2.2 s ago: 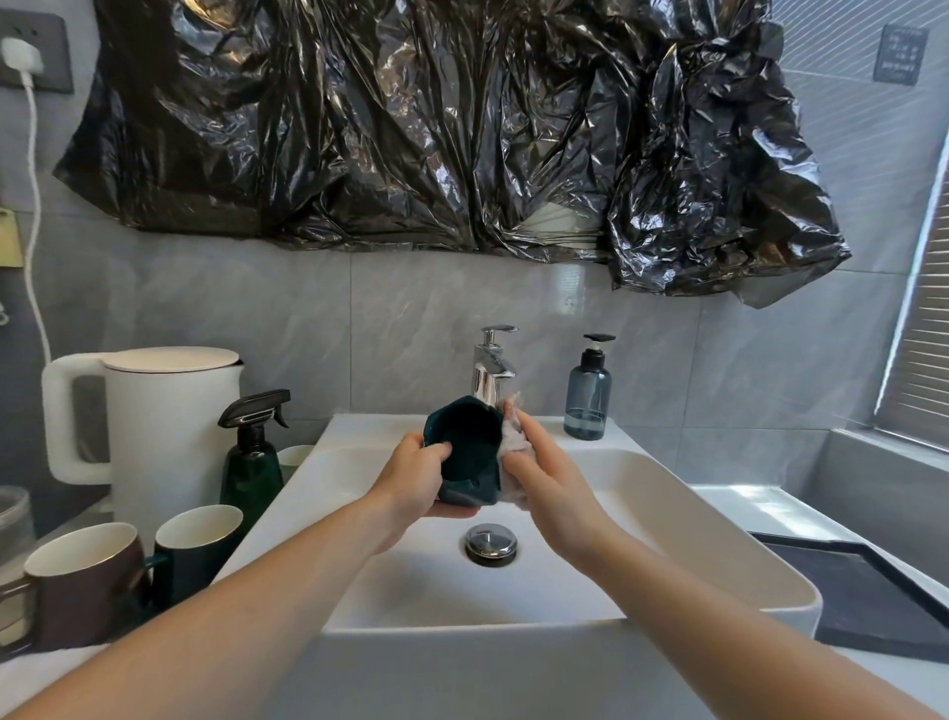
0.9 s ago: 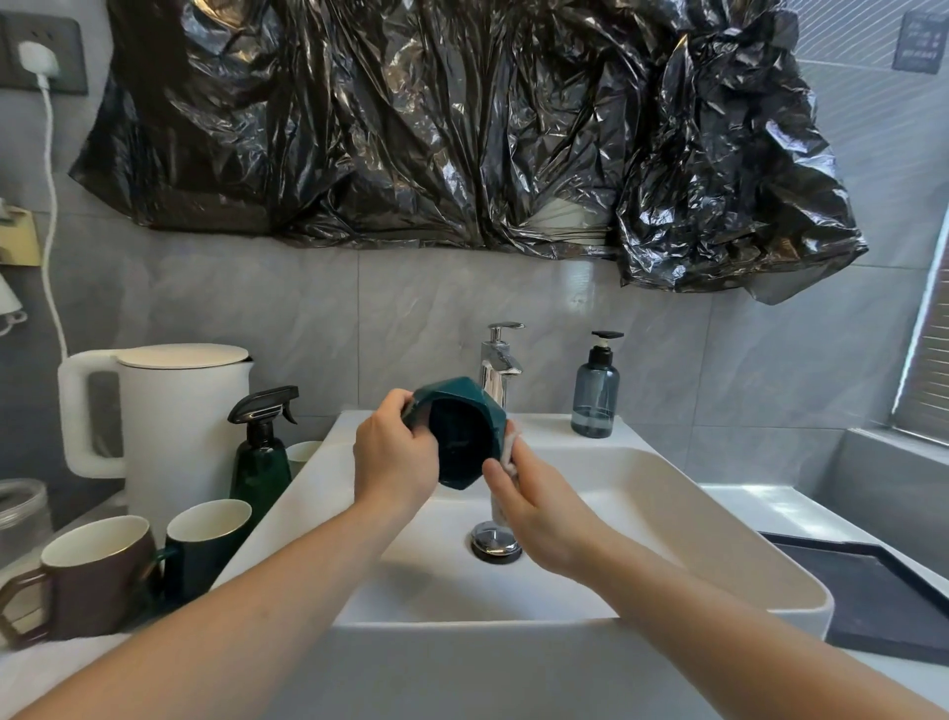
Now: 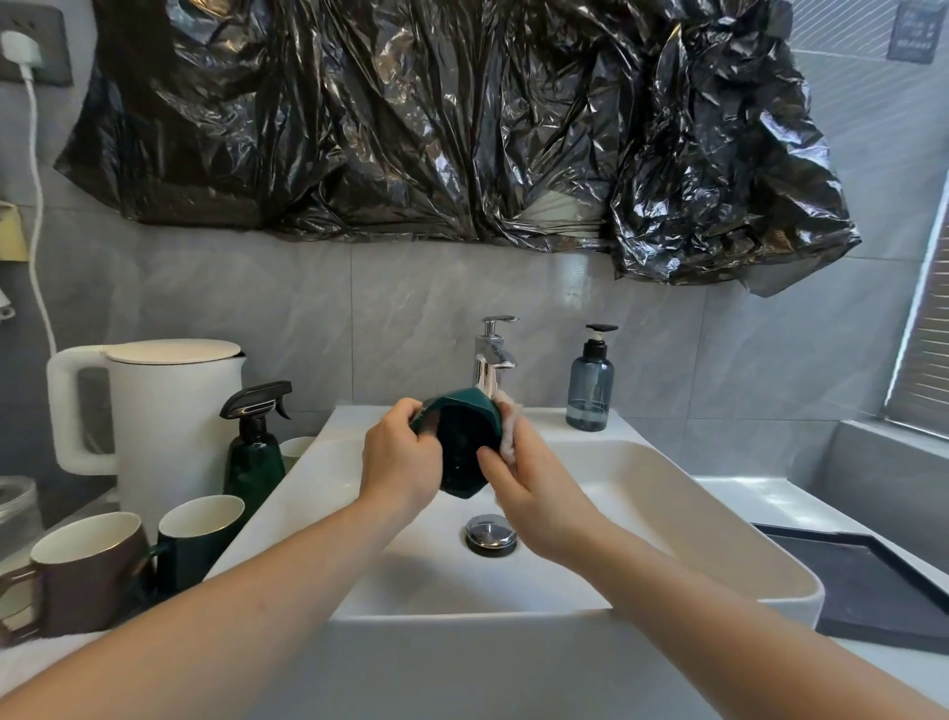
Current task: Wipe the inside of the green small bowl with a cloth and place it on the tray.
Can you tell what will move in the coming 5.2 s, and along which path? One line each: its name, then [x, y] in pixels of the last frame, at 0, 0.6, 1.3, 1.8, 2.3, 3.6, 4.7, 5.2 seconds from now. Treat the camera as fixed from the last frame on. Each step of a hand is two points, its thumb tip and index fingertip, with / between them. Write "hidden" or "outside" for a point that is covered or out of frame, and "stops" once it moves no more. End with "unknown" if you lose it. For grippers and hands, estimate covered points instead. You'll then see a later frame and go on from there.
dark green faceted small bowl: [460, 441] [490, 443] [473, 445] [488, 450] [472, 427] [489, 458] [464, 430] [481, 458]
gray dotted cloth: [509, 434] [535, 420] [512, 405] [522, 404] [518, 476] [524, 427] [506, 453] [517, 433]
left hand: [423, 409]/[436, 418] [476, 407]/[476, 407] [448, 419]/[460, 418] [455, 423]/[468, 418] [436, 408]/[452, 401] [497, 462]/[503, 453] [457, 440]/[477, 435] [474, 419]/[479, 433]
right hand: [483, 450]/[476, 408] [517, 436]/[508, 422] [496, 431]/[490, 388] [533, 408]/[496, 416] [520, 416]/[490, 412] [520, 422]/[503, 417] [495, 427]/[499, 374] [512, 422]/[497, 396]

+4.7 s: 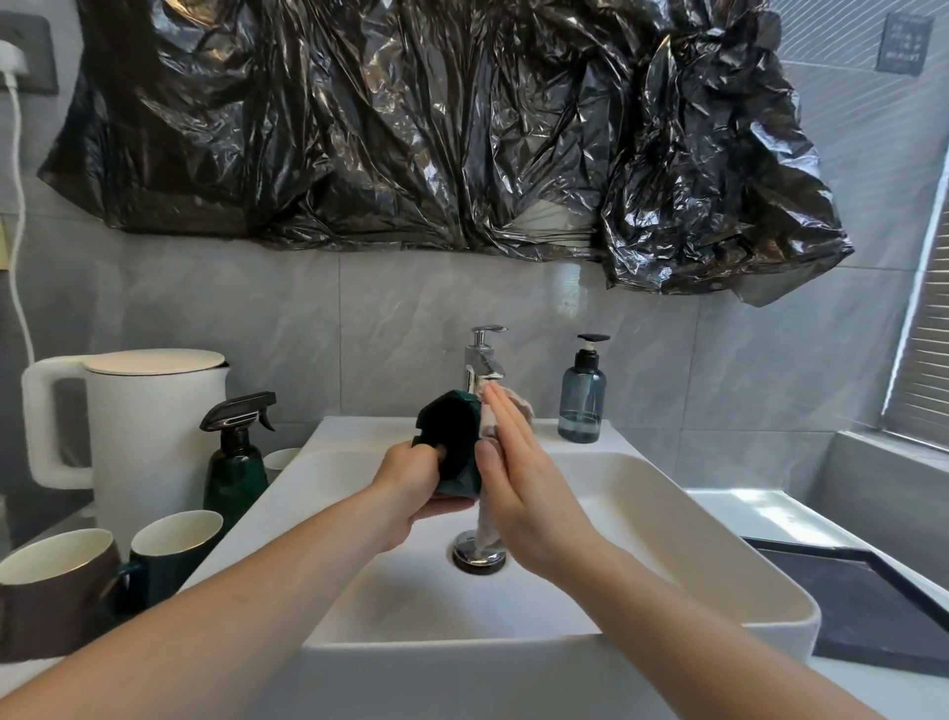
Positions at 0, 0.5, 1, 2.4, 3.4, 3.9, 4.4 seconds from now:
dark green faceted small bowl: [451, 442] [467, 471] [468, 469] [438, 447] [439, 431] [466, 445] [446, 436]
gray dotted cloth: [491, 468] [503, 446] [506, 426] [484, 539] [474, 506] [500, 529] [484, 534]
left hand: [443, 453]/[464, 448] [460, 432]/[465, 446] [456, 434]/[468, 449] [425, 444]/[438, 452] [444, 457]/[464, 449] [496, 463]/[487, 451] [421, 432]/[438, 436]
right hand: [480, 440]/[484, 386] [498, 435]/[483, 408] [488, 436]/[494, 386] [499, 476]/[477, 399] [472, 446]/[496, 382] [512, 439]/[524, 383] [485, 444]/[487, 405]

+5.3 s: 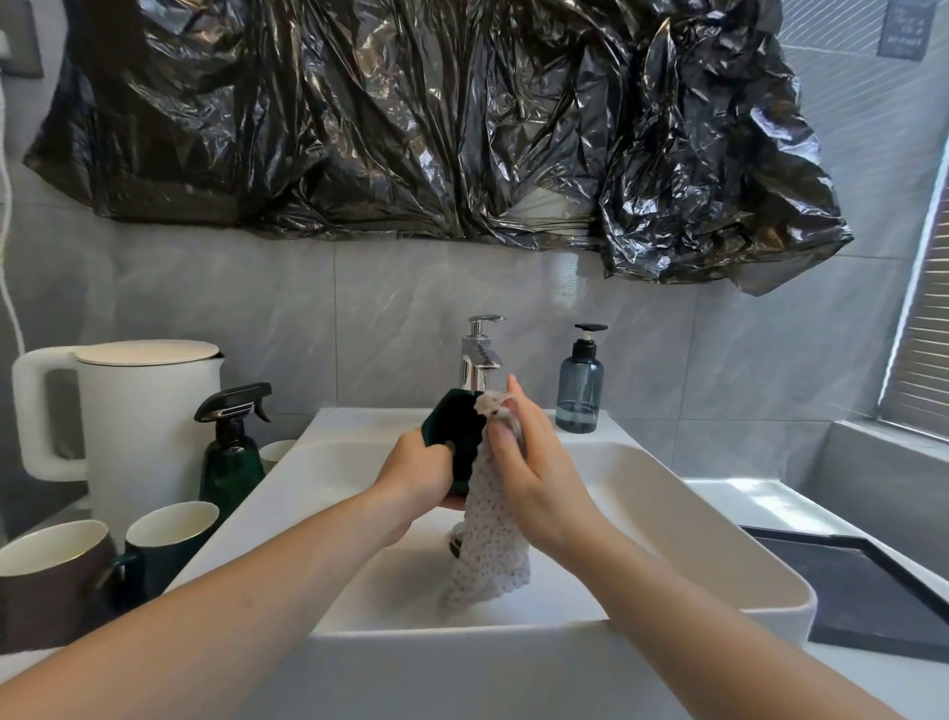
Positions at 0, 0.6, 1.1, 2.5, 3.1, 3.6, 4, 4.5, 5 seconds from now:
dark green faceted small bowl: [455, 438] [448, 429] [458, 445] [471, 440] [452, 433] [473, 439] [476, 448] [481, 463] [443, 451]
gray dotted cloth: [491, 512] [486, 514] [496, 518] [495, 517] [489, 526] [504, 515] [508, 530] [491, 532] [509, 551]
left hand: [443, 448]/[469, 442] [444, 453]/[467, 454] [467, 439]/[462, 436] [468, 464]/[484, 474] [434, 463]/[452, 475] [447, 472]/[455, 477] [446, 441]/[470, 425] [449, 446]/[462, 422] [393, 435]/[400, 421]
right hand: [493, 419]/[506, 374] [479, 436]/[486, 392] [510, 422]/[487, 440] [514, 410]/[501, 387] [451, 487]/[497, 380] [532, 399]/[505, 406] [511, 410]/[491, 426] [517, 446]/[483, 428] [489, 485]/[491, 487]

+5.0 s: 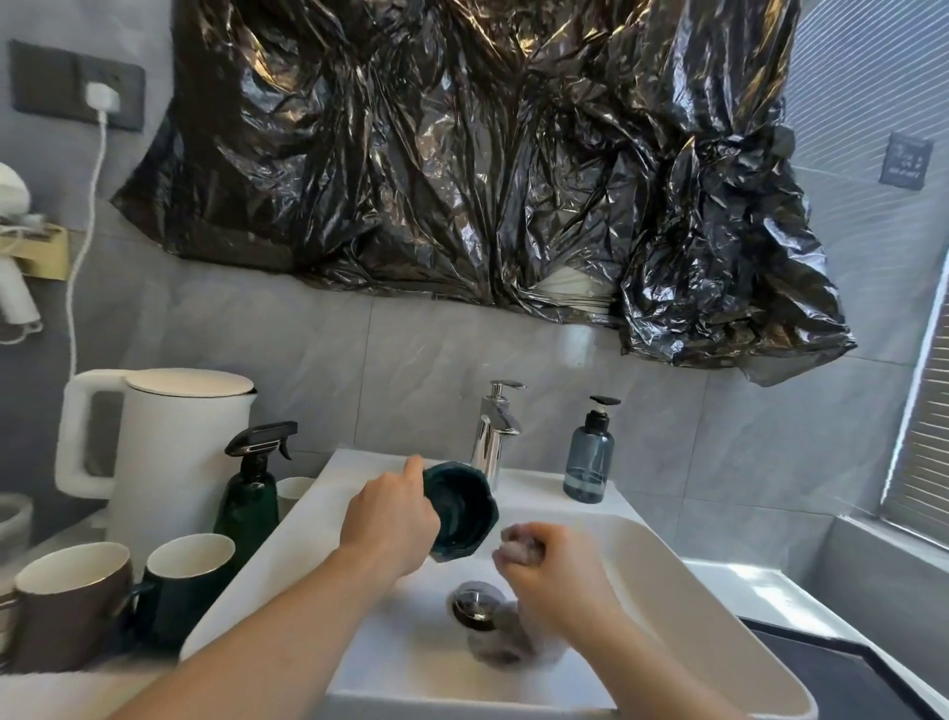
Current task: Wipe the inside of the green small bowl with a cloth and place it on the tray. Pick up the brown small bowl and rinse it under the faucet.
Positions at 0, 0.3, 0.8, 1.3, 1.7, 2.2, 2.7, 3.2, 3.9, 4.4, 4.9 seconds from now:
dark green faceted small bowl: [457, 509] [448, 505] [355, 456] [368, 473] [462, 523] [823, 594] [876, 659] [857, 682] [886, 698] stops
gray dotted cloth: [513, 621] [529, 659] [412, 473] [408, 470] stops
round brown small bowl: hidden hidden hidden hidden outside outside outside outside outside outside [750, 629]
left hand: [412, 490]/[419, 475] [402, 484]/[408, 471] [308, 459]/[310, 448] [323, 457]/[320, 452] [430, 479]/[430, 531] [596, 613]/[569, 649] [577, 627]/[549, 662] [574, 635]/[555, 670] [581, 637]/[543, 661] [580, 640]/[556, 677] [571, 559]/[579, 618]
right hand: [500, 551]/[501, 553] [531, 649]/[524, 632] [415, 475]/[420, 472] [422, 432]/[415, 454] [498, 504]/[483, 520] [878, 599]/[861, 611] [902, 655]/[910, 668] [900, 697]/[907, 701] outside outside [692, 681]/[705, 565]

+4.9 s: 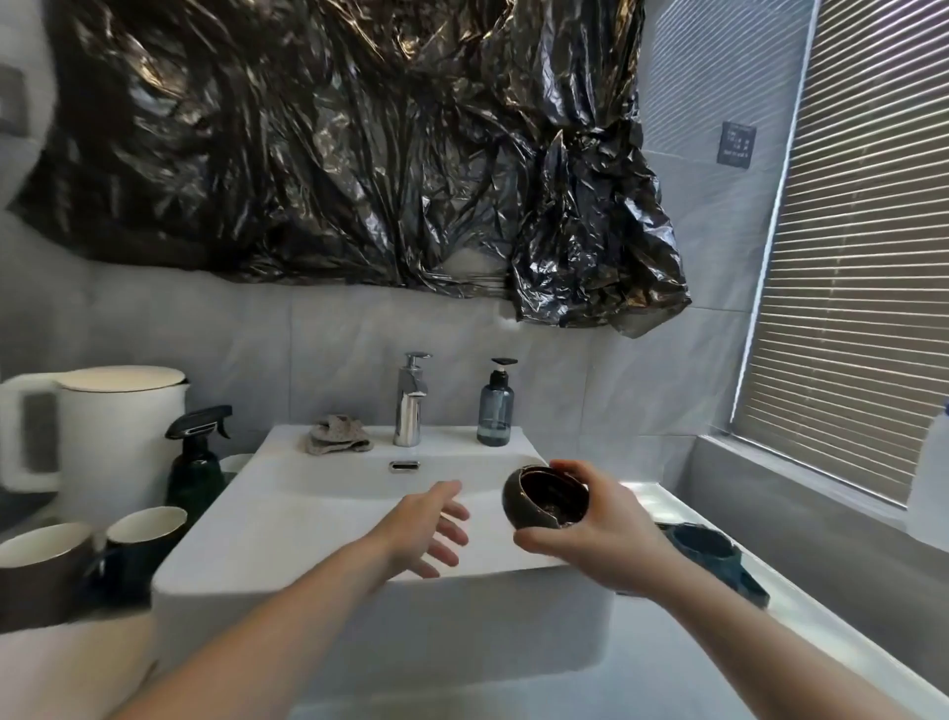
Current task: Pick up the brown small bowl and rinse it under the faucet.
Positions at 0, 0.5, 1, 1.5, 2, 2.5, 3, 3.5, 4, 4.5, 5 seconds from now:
round brown small bowl: [544, 500] [417, 449] [403, 468] [406, 473] [406, 478] [412, 478] [419, 479] [411, 483] [409, 486] [409, 484] [411, 478]
left hand: [456, 482]/[466, 524] [404, 432]/[417, 457] [383, 443]/[391, 467] [383, 452]/[392, 475] [385, 453]/[396, 476] [395, 456]/[406, 477] [397, 461]/[396, 484] [380, 465]/[380, 492] [376, 466]/[374, 492] [377, 465]/[374, 487] [383, 460]/[382, 478]
right hand: [520, 542]/[539, 471] [393, 474]/[431, 408] [421, 362]/[420, 350] [422, 350]/[421, 345] [451, 367]/[457, 350] [444, 468]/[436, 484] [449, 462]/[446, 487] [445, 472]/[439, 495] [444, 472]/[438, 502] [442, 472]/[435, 494] [445, 467]/[436, 484]

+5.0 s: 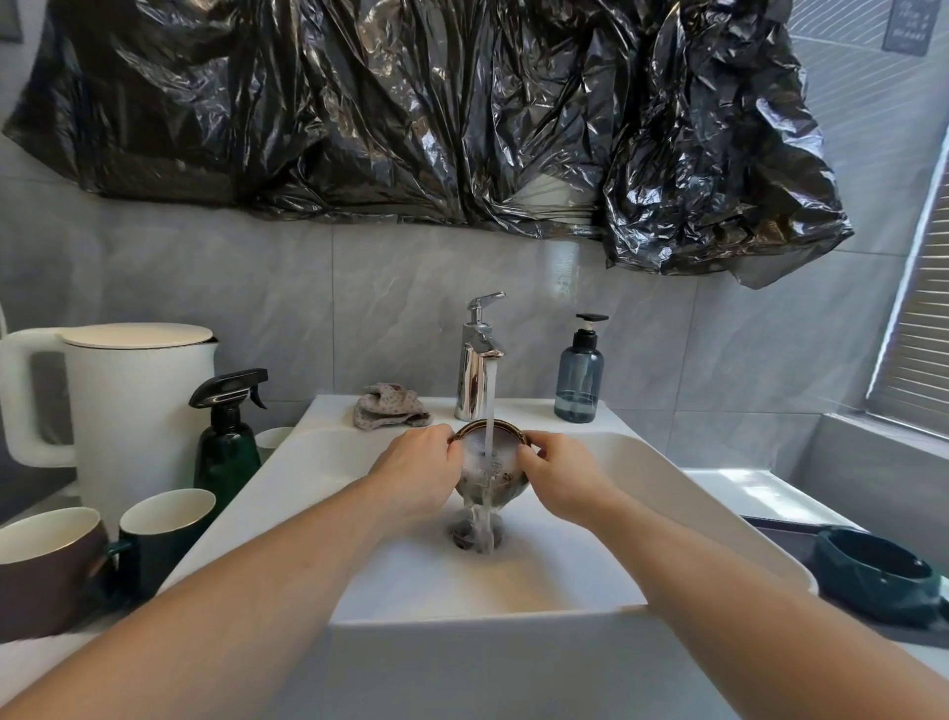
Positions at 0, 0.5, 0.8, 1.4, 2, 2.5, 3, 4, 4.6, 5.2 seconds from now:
round brown small bowl: [489, 462] [491, 459] [492, 461] [492, 474] [489, 481] [488, 484] [488, 476] [493, 465] [493, 452] [491, 457]
left hand: [449, 437]/[448, 459] [457, 435]/[454, 445] [458, 443]/[455, 448] [458, 464]/[453, 465] [447, 457]/[448, 479] [436, 462]/[437, 487] [446, 446]/[440, 473] [451, 449]/[460, 468] [463, 431]/[468, 425] [465, 431]/[471, 416]
right hand: [528, 447]/[517, 469] [525, 442]/[504, 439] [523, 442]/[505, 428] [520, 445]/[503, 430] [525, 453]/[510, 461] [521, 458]/[512, 480] [526, 453]/[512, 476] [533, 444]/[508, 450] [525, 436]/[513, 418] [522, 458]/[524, 440]

